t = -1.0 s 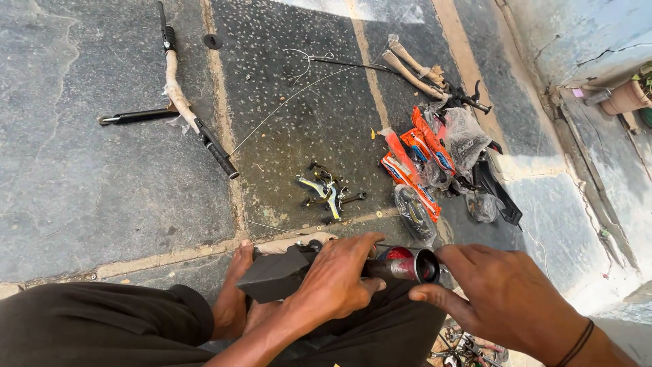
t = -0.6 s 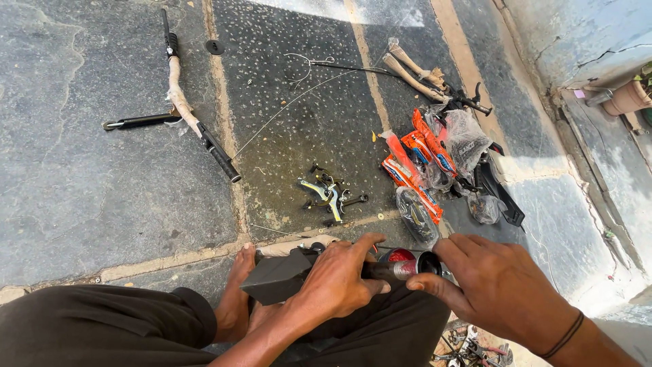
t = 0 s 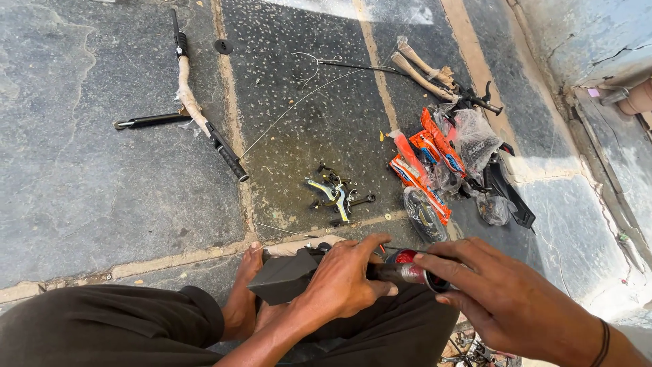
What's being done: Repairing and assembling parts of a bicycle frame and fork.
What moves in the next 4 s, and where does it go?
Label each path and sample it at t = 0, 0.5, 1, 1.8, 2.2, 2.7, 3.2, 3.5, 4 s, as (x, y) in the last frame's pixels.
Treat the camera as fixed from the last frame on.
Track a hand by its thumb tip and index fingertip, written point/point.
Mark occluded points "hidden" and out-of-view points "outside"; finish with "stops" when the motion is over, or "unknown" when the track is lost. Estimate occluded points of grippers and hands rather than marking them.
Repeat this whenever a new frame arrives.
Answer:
bicycle fork with black mudguard: (306, 273) (308, 275) (310, 276) (311, 254) (317, 237) (317, 237) (317, 237) (317, 237) (298, 229)
steel tongue-and-groove pliers: hidden hidden hidden hidden (497, 338) (463, 320) (436, 305) (422, 298) (470, 281)
left hand: (393, 295)/(387, 237) (395, 297)/(389, 237) (400, 296)/(393, 236) (273, 290)/(271, 303) outside (295, 291)/(293, 314) (399, 340)/(392, 327) (472, 344)/(452, 309) (342, 227)/(307, 169)
right hand: (432, 312)/(417, 265) (434, 306)/(432, 252) (438, 305)/(429, 256) (564, 364)/(568, 366) unknown

